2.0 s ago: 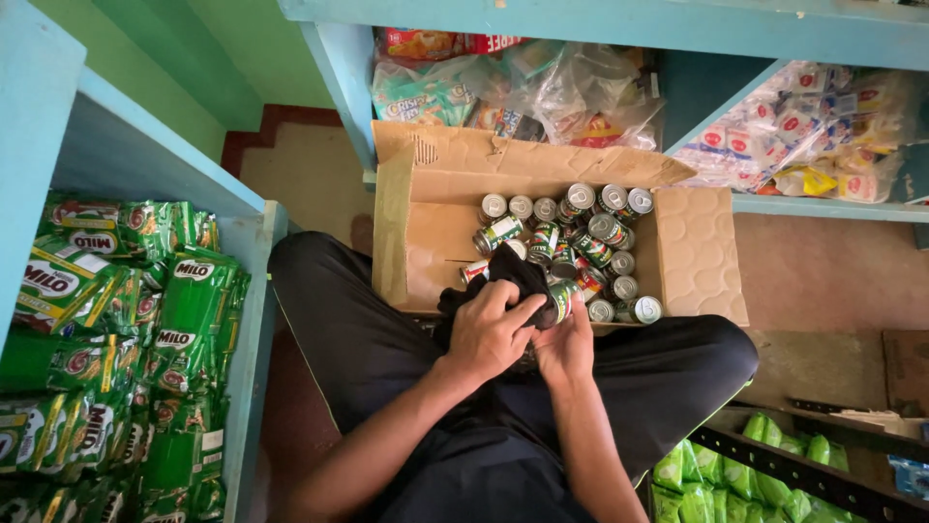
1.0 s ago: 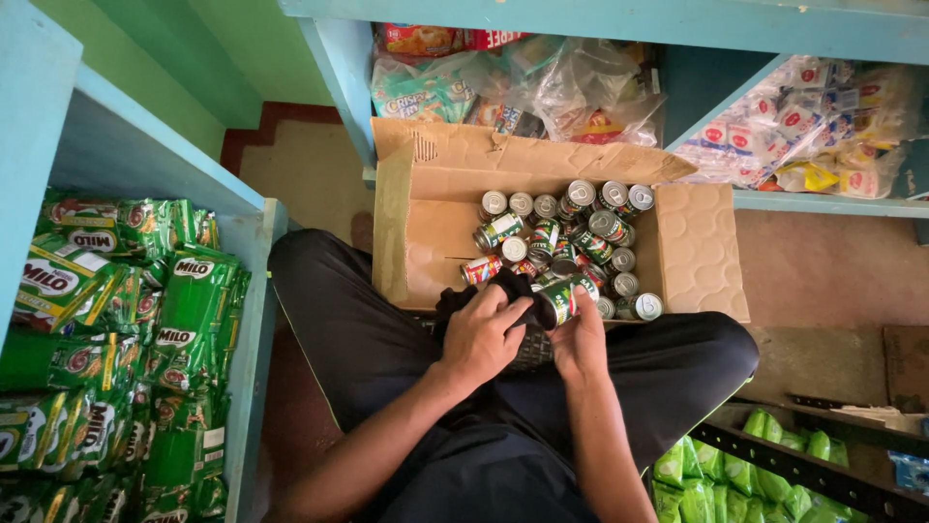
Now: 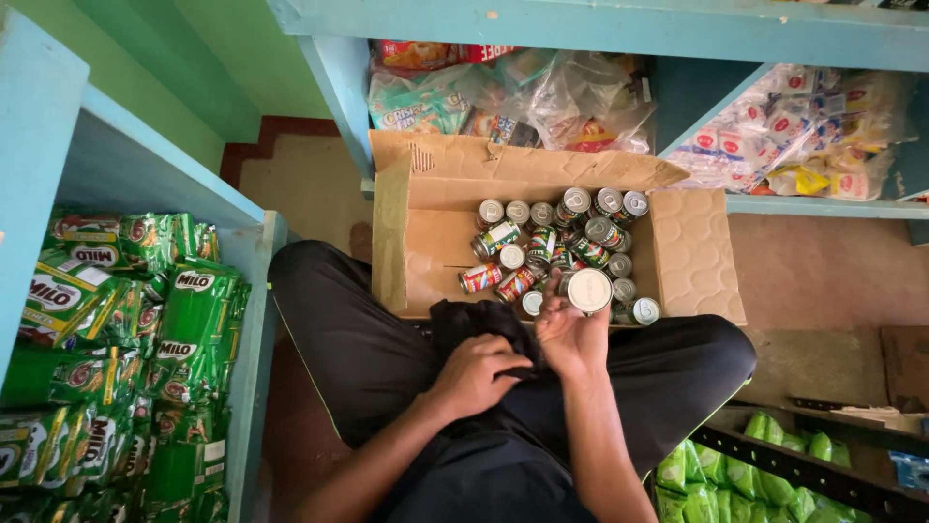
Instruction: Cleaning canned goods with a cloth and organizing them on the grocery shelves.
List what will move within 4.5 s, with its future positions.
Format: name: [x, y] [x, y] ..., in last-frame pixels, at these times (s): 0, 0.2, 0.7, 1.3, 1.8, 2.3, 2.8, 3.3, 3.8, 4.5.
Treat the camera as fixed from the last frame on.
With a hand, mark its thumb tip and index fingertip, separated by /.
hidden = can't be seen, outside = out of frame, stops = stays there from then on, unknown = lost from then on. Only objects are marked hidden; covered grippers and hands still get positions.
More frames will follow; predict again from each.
green sardine can: [586, 291] [587, 289] [538, 300] [497, 279] [525, 306] [497, 306] outside outside outside outside
black cleaning cloth: [479, 325] [478, 324] [490, 380] stops
left hand: [515, 381]/[525, 365] [526, 388]/[532, 373] [534, 342]/[524, 276] [514, 316]/[492, 270] [516, 326]/[497, 278] [488, 317]/[483, 309] outside outside outside outside
right hand: [604, 283]/[566, 269] [602, 282]/[558, 267] [547, 303]/[565, 270] [531, 329]/[523, 291] [530, 309]/[520, 291] [514, 319]/[494, 299] [485, 326]/[479, 306] stops

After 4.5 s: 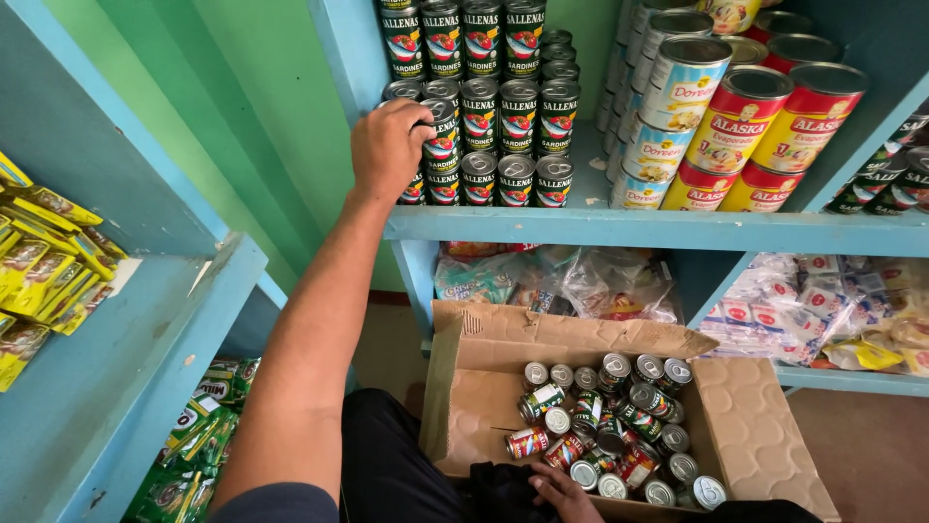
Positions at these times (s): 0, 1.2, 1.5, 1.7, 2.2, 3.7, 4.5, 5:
black cleaning cloth: [504, 488] [504, 488] [504, 488] [504, 488] [504, 488] [511, 496] [519, 386] [498, 395]
left hand: [433, 128]/[428, 118] [434, 127]/[429, 120] [430, 126]/[429, 117] [433, 127]/[430, 116] [436, 128]/[437, 114] [470, 272]/[471, 267] [504, 466]/[518, 468] outside
right hand: [536, 479]/[532, 463] [535, 483]/[531, 467] [534, 483]/[530, 466] [535, 483]/[530, 466] [533, 481]/[529, 465] outside/[519, 493] [535, 473]/[527, 468] [585, 414]/[600, 388]

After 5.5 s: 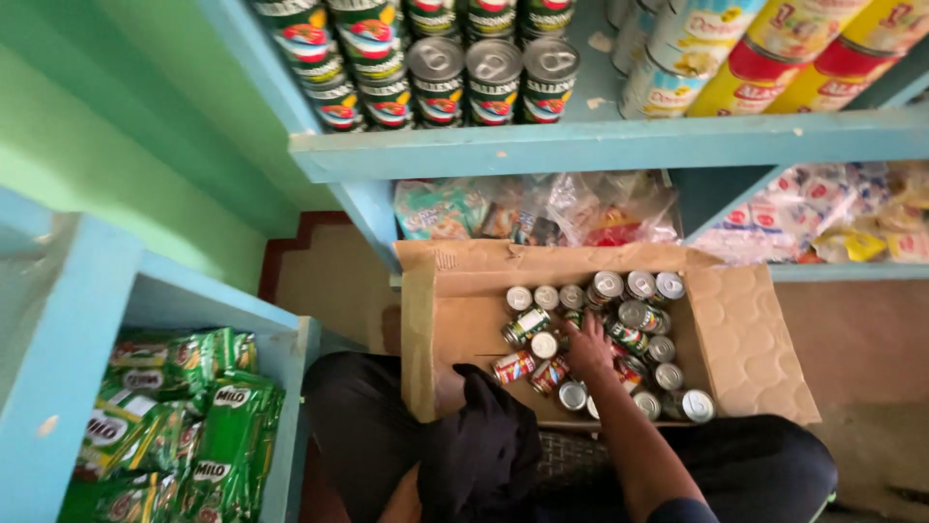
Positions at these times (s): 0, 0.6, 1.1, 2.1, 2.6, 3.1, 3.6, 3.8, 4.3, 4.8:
black cleaning cloth: [476, 443] [483, 426] [520, 452] [518, 464] [516, 458] [527, 486] [532, 451] [528, 456] [533, 456] [492, 431]
green sardine can: [573, 324] [573, 367] [560, 383] [536, 414] [544, 422] [547, 412] hidden hidden hidden [544, 399]
left hand: [433, 497]/[449, 488] [488, 425]/[497, 409] [574, 485]/[550, 453] [527, 450]/[507, 423] [503, 435]/[501, 429] [541, 480]/[522, 449] [565, 497]/[557, 458] [564, 483]/[548, 447] [526, 422]/[515, 409] [465, 405]/[472, 389]
right hand: [559, 358]/[558, 322] [575, 416]/[574, 368] [571, 427]/[546, 420] [535, 458]/[525, 423] [562, 434]/[548, 424] [556, 432]/[550, 423] [566, 428]/[543, 416] [553, 430]/[527, 425] [550, 434]/[524, 436] [565, 427]/[548, 418]

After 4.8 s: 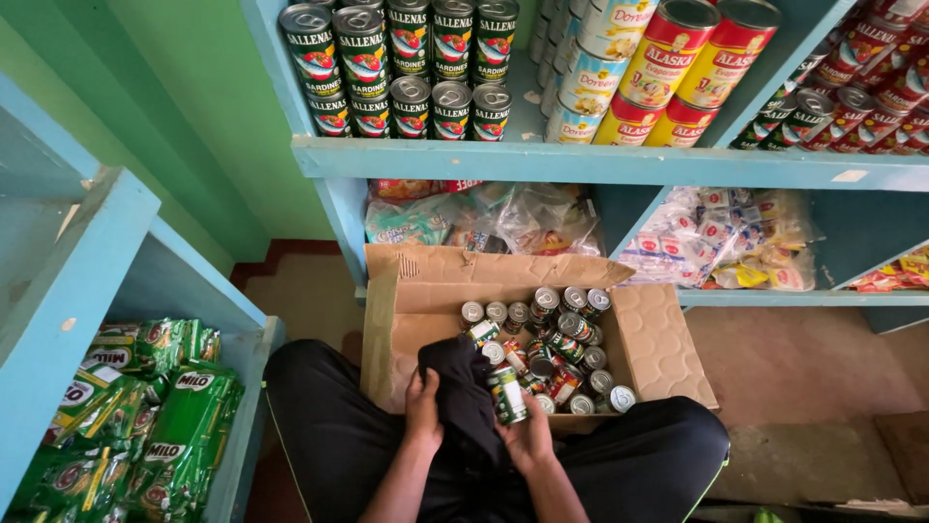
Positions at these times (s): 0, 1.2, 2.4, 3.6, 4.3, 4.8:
green sardine can: [507, 395] [499, 410] [486, 402] [484, 399] [488, 407] [490, 412]
left hand: [439, 370]/[445, 361] [476, 391]/[473, 375] [459, 379]/[454, 369] [458, 379]/[454, 367] [460, 381]/[456, 371] [467, 386]/[460, 373]
right hand: [522, 392]/[509, 387] [488, 426]/[496, 386] [487, 426]/[491, 387] [486, 416]/[487, 400] [484, 428]/[487, 389] [483, 431]/[486, 395]

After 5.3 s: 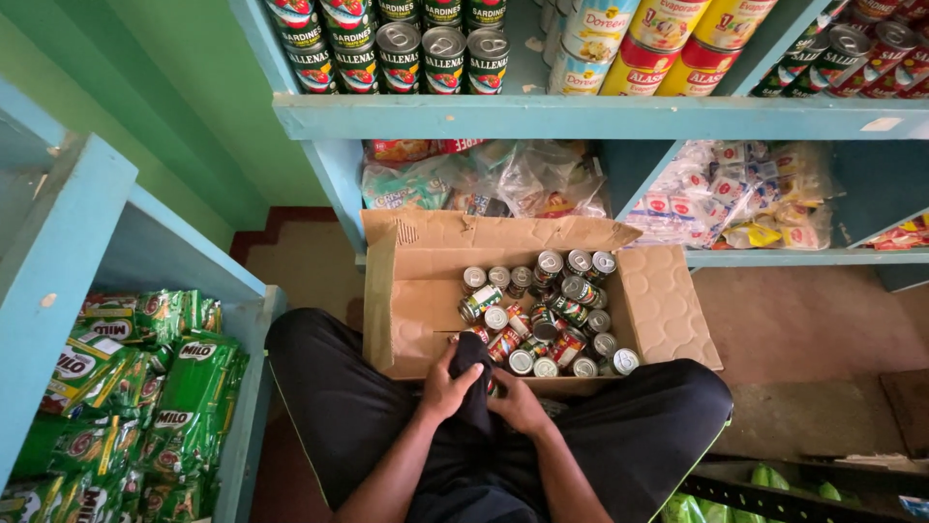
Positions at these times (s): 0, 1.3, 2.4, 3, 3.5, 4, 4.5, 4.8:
black cleaning cloth: [472, 378] [466, 373] [509, 364] [516, 362] [491, 350] [485, 363] [506, 345] [487, 376]
green sardine can: [492, 385] [507, 360] hidden hidden [531, 355] [523, 353] [548, 365] [560, 361]
left hand: [479, 366]/[471, 342] [452, 345]/[448, 335] [522, 358]/[501, 332] [527, 357]/[510, 330] [498, 333]/[489, 320] [480, 333]/[473, 327] [536, 369]/[529, 343] [483, 357]/[470, 344]
right hand: [483, 401]/[478, 370] [501, 375]/[520, 340] [510, 369]/[517, 341] [520, 370]/[527, 339] [516, 371]/[538, 336] [515, 377]/[524, 339] [558, 355]/[529, 343] [586, 357]/[555, 346]

